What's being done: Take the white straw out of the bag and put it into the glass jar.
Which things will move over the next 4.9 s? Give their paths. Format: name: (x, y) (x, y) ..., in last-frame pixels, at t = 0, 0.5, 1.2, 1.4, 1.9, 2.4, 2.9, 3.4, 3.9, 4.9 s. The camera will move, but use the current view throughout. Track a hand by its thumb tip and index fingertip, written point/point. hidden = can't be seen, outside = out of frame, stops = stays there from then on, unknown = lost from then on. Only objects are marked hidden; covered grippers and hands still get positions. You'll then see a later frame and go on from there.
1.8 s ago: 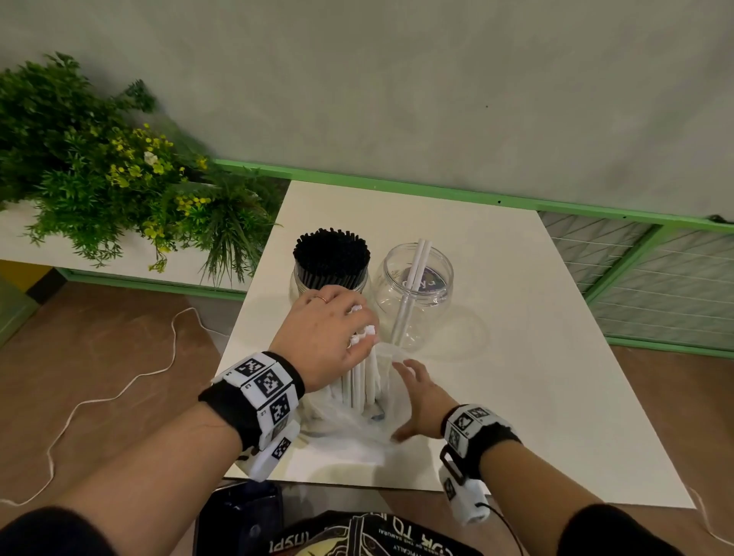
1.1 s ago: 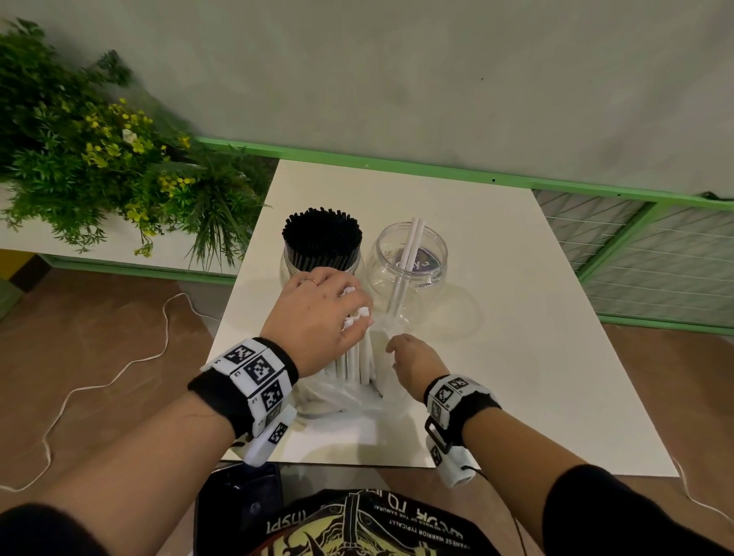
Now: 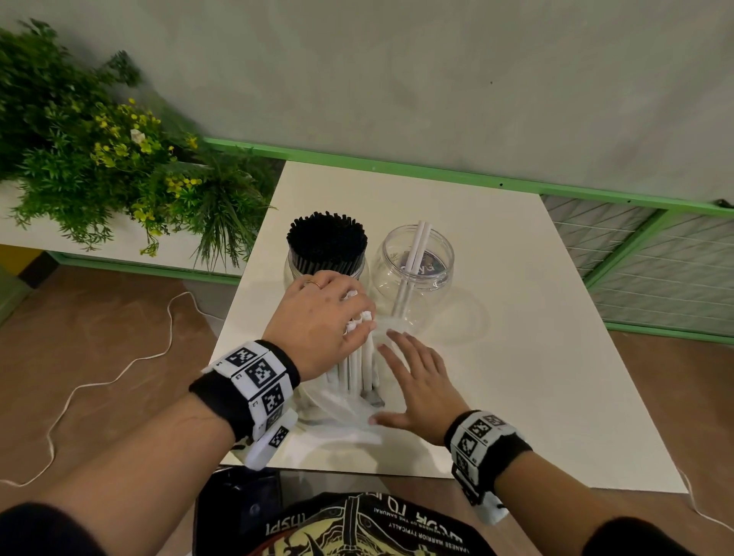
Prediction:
clear plastic bag: (350, 404) (340, 404) (332, 407) stops
large bundle of white straws: (354, 358) (356, 338) (361, 334) (360, 333) (357, 340) (360, 343) (364, 346) (350, 354) (349, 357) (350, 361)
handful of white straws: hidden hidden hidden hidden hidden hidden hidden (381, 347) (381, 345) (436, 291)
left hand: (373, 322)/(366, 317) (359, 335)/(362, 308) (355, 337)/(358, 311) (357, 336)/(359, 311) (356, 336)/(355, 274) (362, 329)/(355, 272) (367, 334)/(367, 300) (364, 319)/(362, 309) (365, 326)/(367, 313) (364, 326)/(370, 313)
right hand: (368, 417)/(381, 344) (369, 426)/(384, 347) (352, 349)/(386, 291) (348, 349)/(381, 289) (345, 353)/(351, 307) (351, 349)/(356, 301) (358, 346)/(350, 325) (368, 328)/(374, 302) (368, 324)/(365, 288) (463, 243)/(460, 202)

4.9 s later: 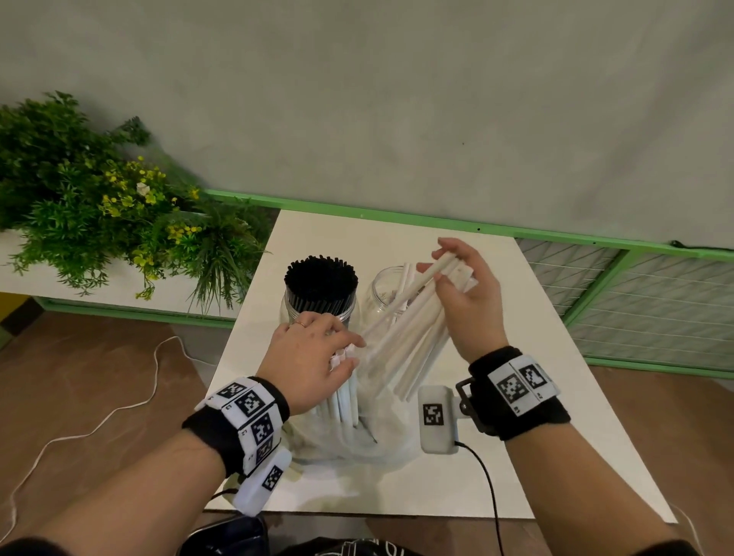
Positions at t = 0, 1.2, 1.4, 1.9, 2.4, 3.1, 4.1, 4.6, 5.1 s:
handful of white straws: (421, 323) (454, 252) (436, 259) (399, 306) (396, 305) (392, 304) (402, 306) (414, 307) (414, 307)
left hand: (356, 358)/(362, 346) (356, 352)/(361, 340) (356, 352)/(361, 339) (355, 354)/(361, 341) (354, 350)/(360, 338) (352, 345)/(357, 333) (351, 347)/(356, 337) (352, 354)/(356, 333) (340, 367)/(336, 332)
right hand: (442, 281)/(438, 246) (488, 216)/(498, 184) (463, 225)/(465, 191) (410, 268)/(399, 256) (406, 264)/(404, 243) (393, 262)/(388, 250) (406, 271)/(416, 271) (372, 335)/(361, 303) (333, 385)/(328, 350)

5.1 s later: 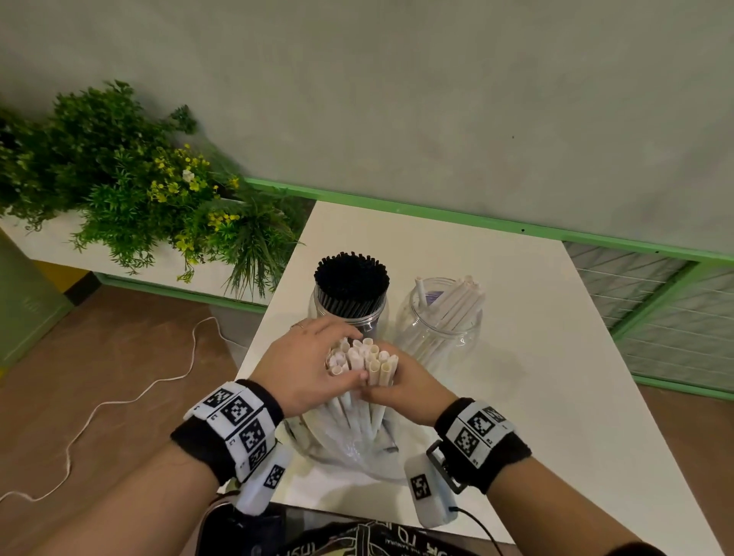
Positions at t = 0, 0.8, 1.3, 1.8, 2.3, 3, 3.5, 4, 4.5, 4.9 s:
handful of white straws: hidden hidden (390, 386) (467, 294) (478, 241) (460, 266) (436, 303) (440, 308) (425, 314) (437, 309)
left hand: (365, 374)/(363, 335) (376, 369)/(370, 349) (371, 357)/(371, 350) (370, 347)/(365, 342) (366, 346)/(364, 344) stops
right hand: (356, 390)/(354, 352) (370, 374)/(373, 352) (376, 366)/(378, 334) (496, 240)/(520, 209) (518, 198)/(540, 164) (485, 219)/(496, 186) (448, 272)/(455, 250) (469, 276)/(470, 262) (422, 284)/(427, 271) (441, 269)/(447, 267)

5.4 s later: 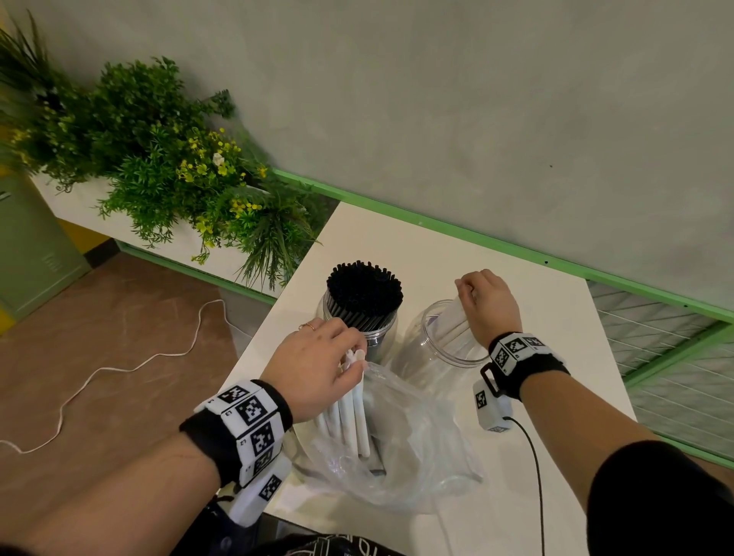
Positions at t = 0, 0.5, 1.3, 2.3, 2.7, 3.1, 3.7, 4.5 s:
handful of white straws: hidden hidden hidden hidden (380, 399) (425, 379) (500, 318) (448, 331)
left hand: (363, 358)/(359, 358) (363, 359)/(360, 360) (366, 364)/(361, 362) (348, 382)/(353, 359) (354, 374)/(354, 363) (356, 369)/(355, 362) stops
right hand: (462, 283)/(462, 290) (446, 294)/(457, 301) (459, 282)/(461, 269) (345, 397)/(350, 374) (373, 377)/(384, 336) (446, 336)/(455, 309) (544, 287)/(574, 260) (453, 299)/(471, 277)

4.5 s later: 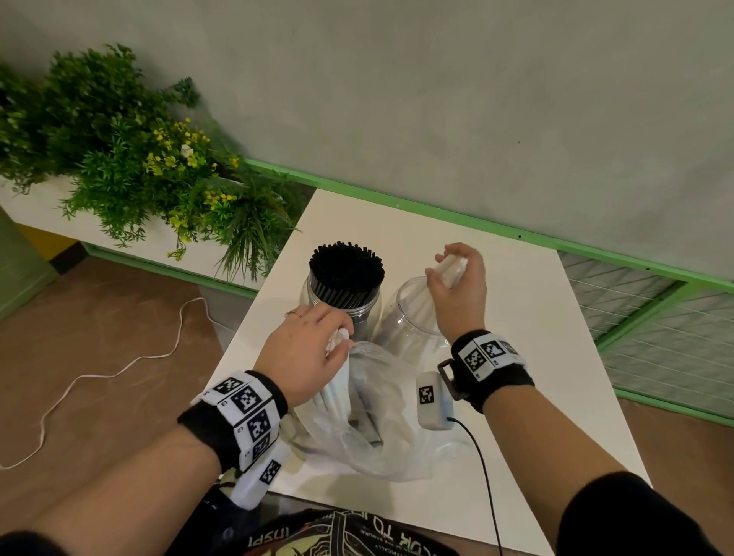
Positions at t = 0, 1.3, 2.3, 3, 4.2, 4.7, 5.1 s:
large bundle of white straws: (337, 383) (337, 381) (337, 381) (340, 380) (339, 383) (331, 370) (330, 379)
left hand: (348, 341)/(348, 336) (347, 340)/(347, 337) (346, 341)/(347, 337) (347, 341)/(348, 338) (349, 344)/(349, 339) (350, 363)/(345, 310) (332, 362)/(325, 329)
right hand: (432, 271)/(448, 247) (420, 276)/(435, 261) (410, 271)/(421, 260) (422, 260)/(425, 251) (423, 275)/(425, 257) (328, 389)/(335, 322) (331, 367)/(334, 339)

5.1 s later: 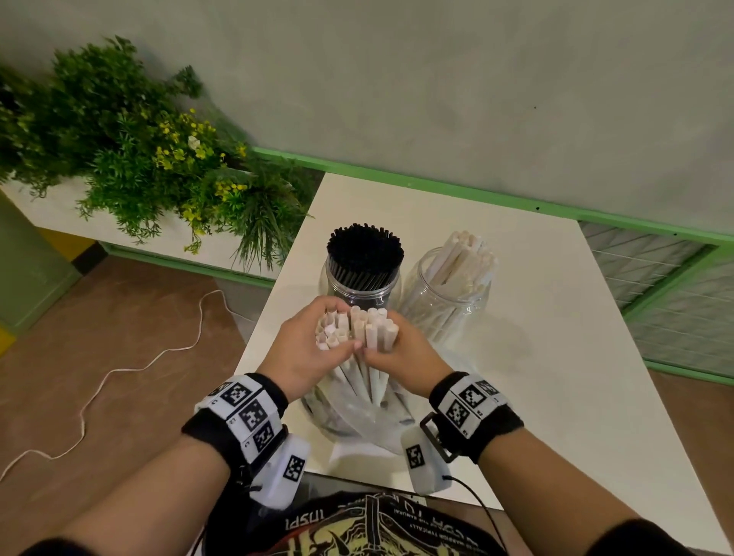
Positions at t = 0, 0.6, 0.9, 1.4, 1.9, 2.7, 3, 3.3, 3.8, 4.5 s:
handful of white straws: hidden (384, 349) (406, 338) (516, 223) (498, 235) (467, 242) (449, 277) stops
left hand: (358, 344)/(349, 312) (371, 332)/(372, 318) (365, 329)/(368, 321) (371, 317)/(372, 310) (365, 319)/(368, 312) stops
right hand: (357, 349)/(357, 321) (371, 336)/(384, 289) (405, 315)/(411, 277) (558, 187)/(615, 149) (526, 203)/(565, 166) (479, 207)/(501, 176) (468, 228)/(476, 212) (496, 262)/(505, 250) (451, 280)/(453, 263) (480, 243)/(489, 225)

